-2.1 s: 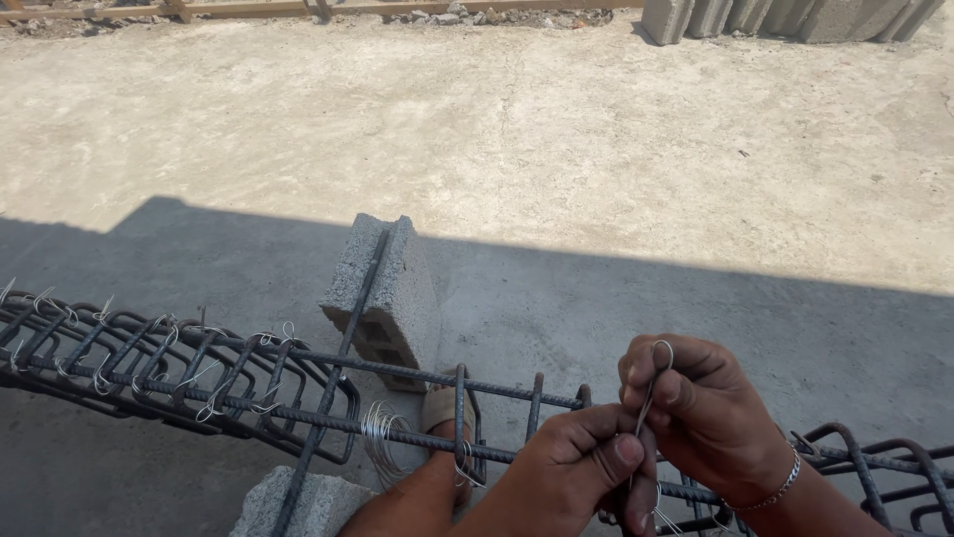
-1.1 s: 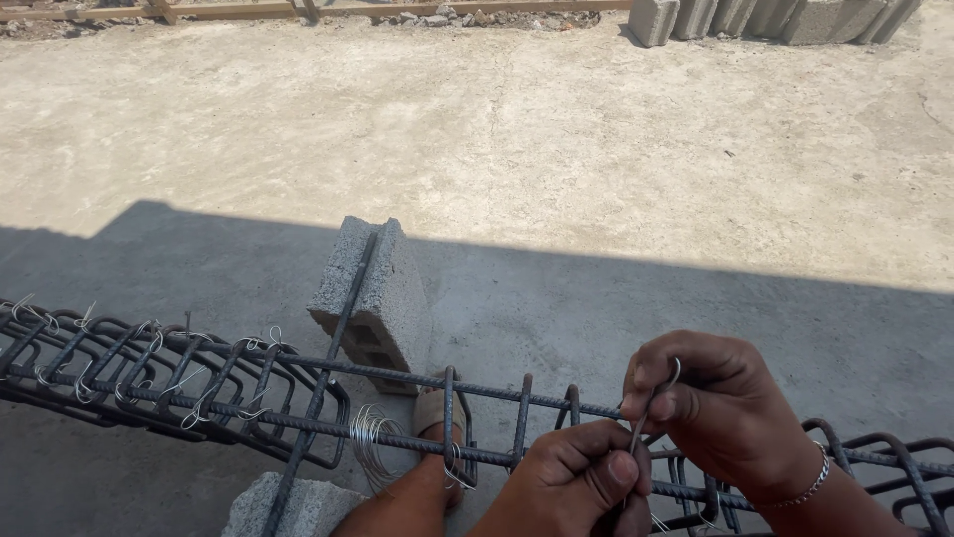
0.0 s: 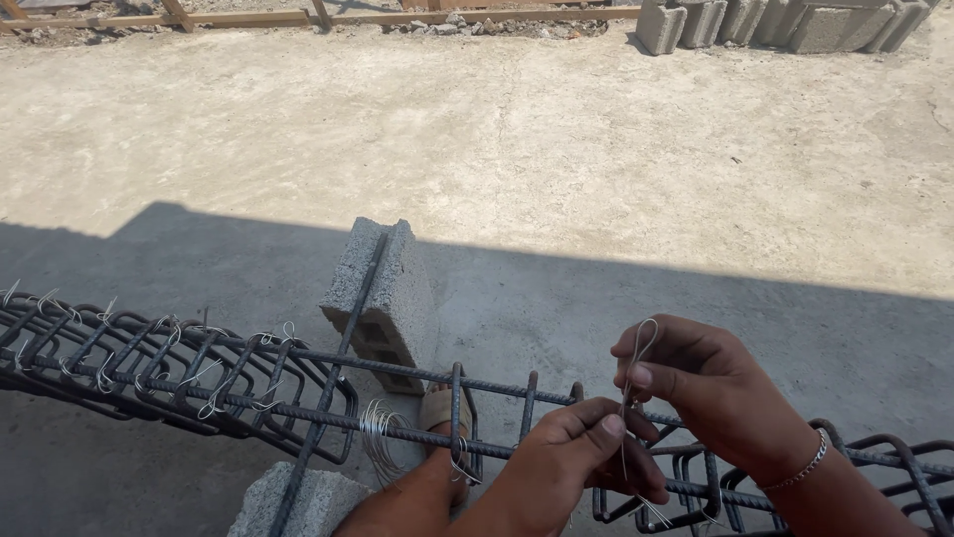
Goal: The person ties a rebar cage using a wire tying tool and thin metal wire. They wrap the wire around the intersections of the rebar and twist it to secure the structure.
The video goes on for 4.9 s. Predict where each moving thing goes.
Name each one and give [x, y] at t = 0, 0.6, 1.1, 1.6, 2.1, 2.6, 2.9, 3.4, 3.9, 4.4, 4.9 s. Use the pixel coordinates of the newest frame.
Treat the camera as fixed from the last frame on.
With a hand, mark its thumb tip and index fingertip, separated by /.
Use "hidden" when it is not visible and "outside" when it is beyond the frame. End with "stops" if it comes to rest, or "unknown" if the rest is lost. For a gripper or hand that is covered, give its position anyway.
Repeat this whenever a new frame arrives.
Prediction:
dark steel rebar tying hook with loop handle: [678, 450] [678, 450] [678, 450] [646, 471] [643, 428] [730, 462] [678, 443] [581, 350] [569, 347] [540, 358] [331, 496]
thin silver tie wire: [628, 391] [658, 405] [497, 347] [408, 393] [442, 408] [453, 392] [467, 380] [459, 373] [462, 371] [463, 373] [440, 392]
left hand: [612, 412]/[647, 433] [642, 481]/[663, 480] [484, 379]/[491, 369] [373, 405]/[391, 407] [430, 411]/[425, 416] [440, 404]/[428, 385] [435, 405]/[432, 376] [439, 399]/[435, 375] [439, 399]/[441, 376] [436, 374]/[443, 369] [430, 390]/[436, 400]
right hand: [636, 371]/[619, 355] [671, 372]/[653, 356] [625, 404]/[610, 380] [675, 504]/[650, 461] [659, 416]/[646, 405] [796, 322]/[729, 280] [804, 295]/[727, 290] [665, 274]/[629, 264] [658, 270]/[622, 262] [645, 249]/[593, 240] outside

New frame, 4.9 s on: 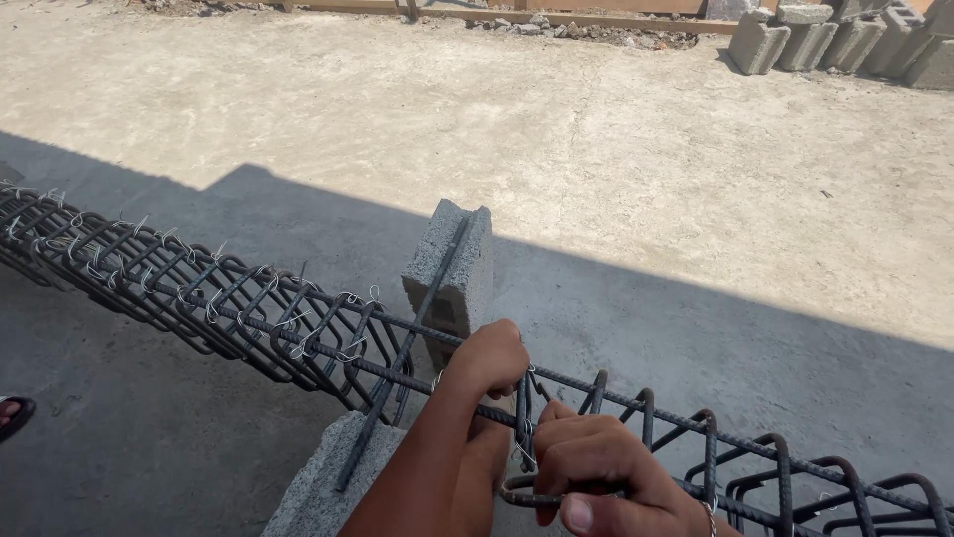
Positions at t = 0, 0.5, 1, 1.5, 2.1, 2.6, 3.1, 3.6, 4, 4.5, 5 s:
dark steel rebar tying hook with loop handle: [550, 410] [596, 448] [657, 428] [719, 426] [729, 383] [704, 384] [654, 416] [617, 442] [558, 462] [574, 442] [590, 388]
thin silver tie wire: [529, 368] [533, 369] hidden hidden [553, 372] [543, 372] [559, 372] [559, 371] [555, 364] stops
left hand: [507, 368]/[511, 379] [511, 372]/[511, 373] [528, 380]/[526, 381] [529, 376]/[547, 362] [524, 373]/[559, 379] [528, 393]/[563, 372] [545, 381]/[556, 368] [546, 375]/[569, 342] [571, 363]/[570, 354] [579, 343]/[561, 355] [530, 365]/[565, 339]
right hand: [560, 501]/[565, 523] [610, 506]/[592, 494] [710, 446]/[691, 437] [743, 432]/[728, 403] [807, 425]/[775, 375] [760, 419]/[736, 411] [699, 453]/[677, 453] [645, 528]/[631, 531] outside [594, 504]/[558, 477] [602, 438]/[574, 379]

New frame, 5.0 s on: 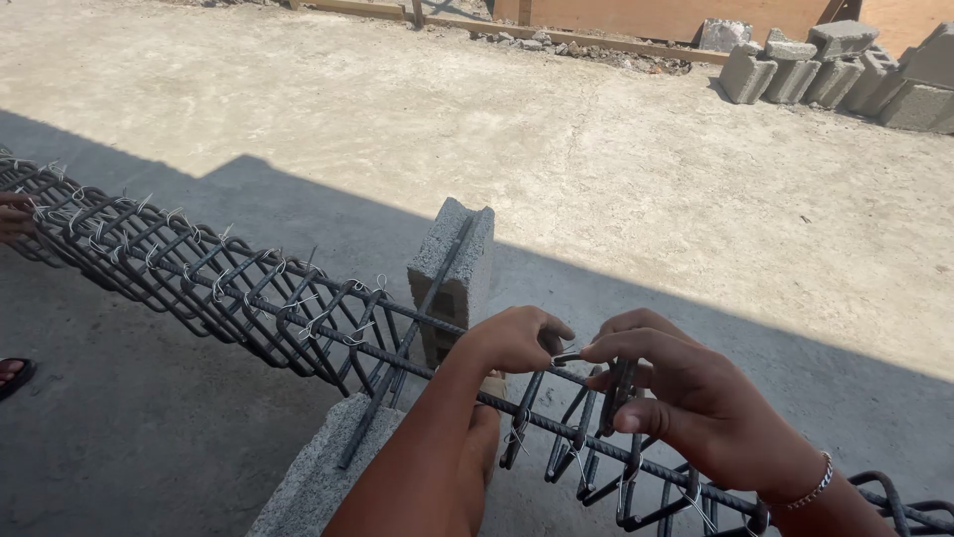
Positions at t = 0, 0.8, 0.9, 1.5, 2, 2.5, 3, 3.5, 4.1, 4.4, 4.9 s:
dark steel rebar tying hook with loop handle: [608, 370] [637, 300] [651, 304] [646, 333] [625, 304] [616, 308] [593, 311] [586, 288] [561, 272] [560, 275] [613, 375]
left hand: [534, 363]/[566, 342] [537, 352]/[579, 326] [536, 352]/[578, 327] [571, 370]/[577, 354] [573, 357]/[586, 349] [570, 354]/[579, 355] [543, 348]/[582, 320] [553, 351]/[583, 316] [544, 348]/[579, 310] [547, 351]/[571, 314] [526, 361]/[573, 332]
right hand: [613, 420]/[588, 366] [649, 233]/[680, 267] [668, 232]/[687, 255] [673, 320]/[636, 270] [681, 316]/[647, 300] [686, 312]/[621, 283] [628, 334]/[611, 297] [607, 283]/[613, 232] [564, 232]/[601, 235] [561, 248]/[594, 245] [685, 384]/[635, 362]

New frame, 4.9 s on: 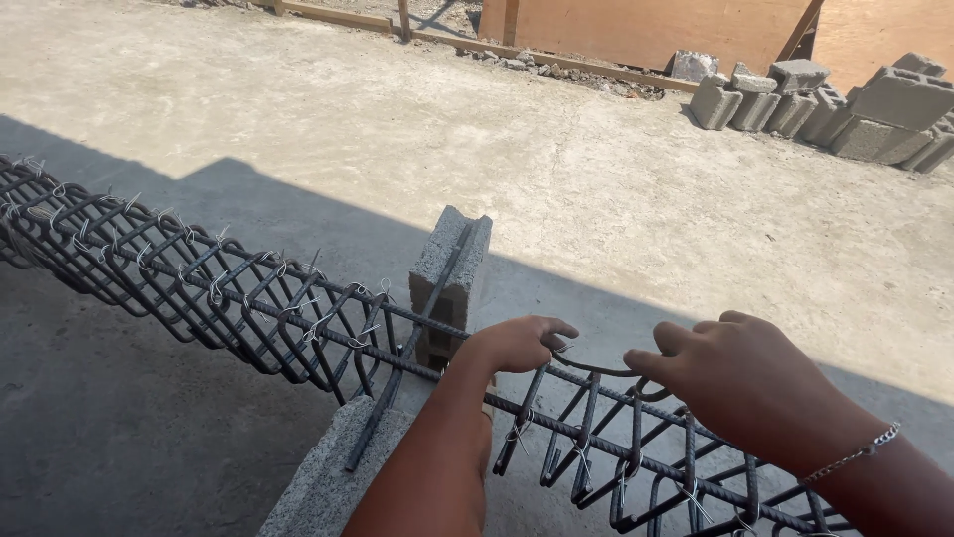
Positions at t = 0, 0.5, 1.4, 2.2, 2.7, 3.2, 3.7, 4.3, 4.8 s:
dark steel rebar tying hook with loop handle: [619, 373] [633, 415] [602, 439] [637, 442] [723, 407] [705, 397] [694, 388] [745, 376] [741, 371]
thin silver tie wire: [555, 348] [554, 349] [563, 365] stops
thin silver tie wire: hidden hidden hidden hidden hidden [651, 501] [674, 411] [695, 354] [689, 356]
left hand: [531, 361]/[573, 335] [551, 348]/[565, 341] [564, 351]/[574, 351] [448, 374]/[428, 368] [437, 360]/[434, 355] [651, 421]/[675, 404] [668, 397]/[685, 391] [565, 357]/[542, 352] [574, 354]/[553, 365]
right hand: [685, 381]/[639, 361] [685, 491]/[672, 439] [631, 484]/[618, 463] [666, 478]/[663, 466] [746, 458]/[746, 438] [698, 459]/[671, 425] [672, 450]/[673, 443] [735, 425]/[730, 443] [734, 423]/[729, 440]

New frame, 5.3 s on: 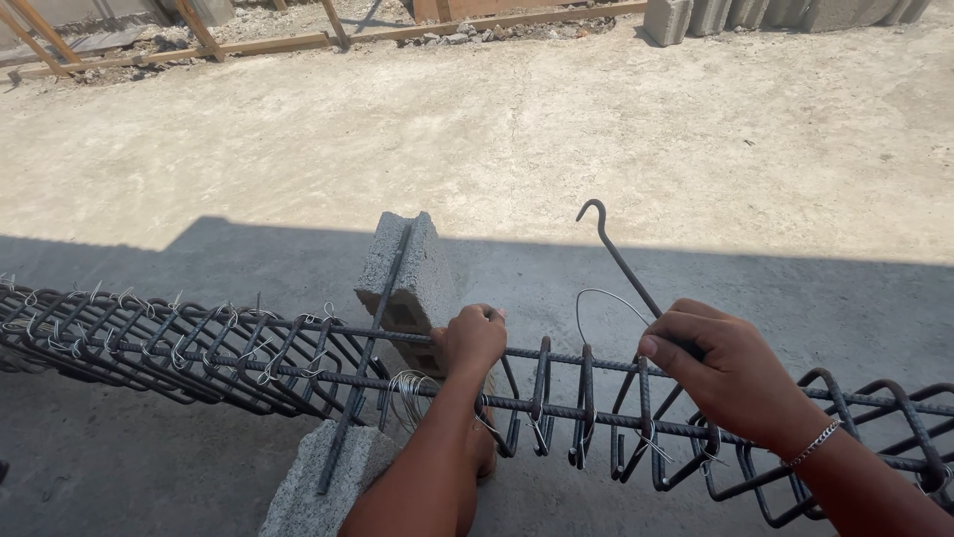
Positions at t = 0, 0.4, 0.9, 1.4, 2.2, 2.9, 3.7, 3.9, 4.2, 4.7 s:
dark steel rebar tying hook with loop handle: [638, 288] [641, 293] [632, 302] [616, 312] [618, 339] [614, 335] [642, 309] [625, 303] stops
thin silver tie wire: [592, 291] [591, 298] [586, 304] [594, 300] [600, 305] [598, 309] [619, 316] [622, 317] [633, 329] [637, 332]
left hand: [497, 311]/[495, 321] [496, 318]/[504, 324] [493, 320]/[489, 322] [564, 332]/[598, 349] [580, 329]/[622, 331] [584, 335]/[620, 340] [606, 347]/[612, 326] [603, 351]/[597, 315] [624, 368]/[611, 332] [624, 392]/[619, 362]
right hand: [645, 345]/[645, 361] [641, 349]/[645, 364] [638, 352]/[638, 367] [636, 348]/[622, 366] [617, 374]/[602, 381] [618, 375]/[600, 379] [632, 356]/[607, 344] [621, 362]/[601, 325] [611, 368]/[602, 322] [623, 353]/[605, 345]

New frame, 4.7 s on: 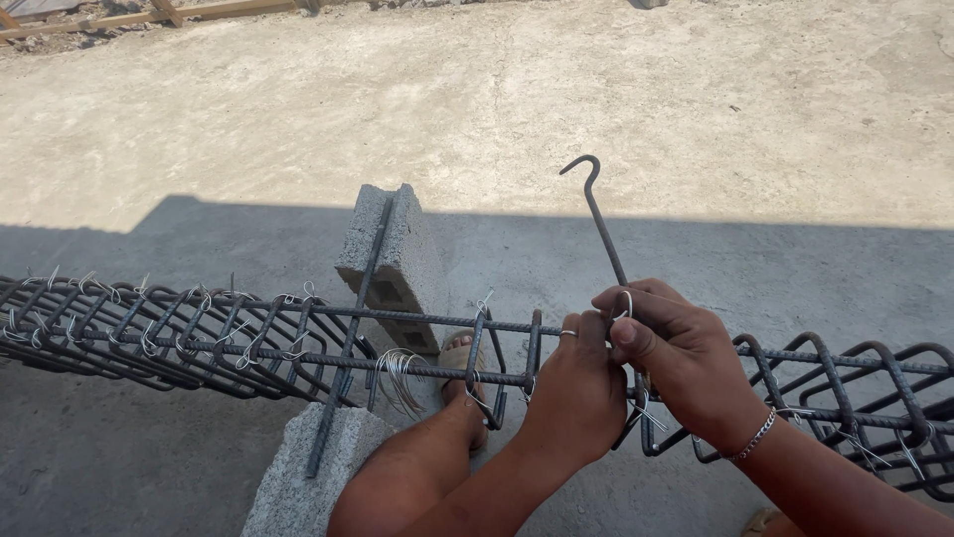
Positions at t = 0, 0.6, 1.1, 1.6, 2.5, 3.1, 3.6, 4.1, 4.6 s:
dark steel rebar tying hook with loop handle: [616, 264] [612, 273] [619, 273] [620, 277] [604, 297] [606, 297] [637, 277] [654, 265] [640, 268]
thin silver tie wire: [628, 301] [630, 314] [629, 323] [633, 316] [615, 340] [628, 355] [641, 328] [656, 315] [666, 304]
left hand: [615, 363]/[609, 333] [617, 369]/[616, 350] [614, 382]/[609, 340] [605, 351]/[610, 333] [595, 360]/[614, 364] [616, 405]/[639, 402] [629, 363]/[659, 363] [612, 341]/[638, 355] [601, 338]/[632, 355]
right hand: [614, 323]/[594, 315] [627, 314]/[614, 330] [633, 308]/[620, 325] [640, 303]/[616, 303] [624, 341]/[610, 330] [641, 340]/[629, 338] [653, 315]/[641, 305] [679, 296]/[661, 283] [673, 293]/[662, 294]

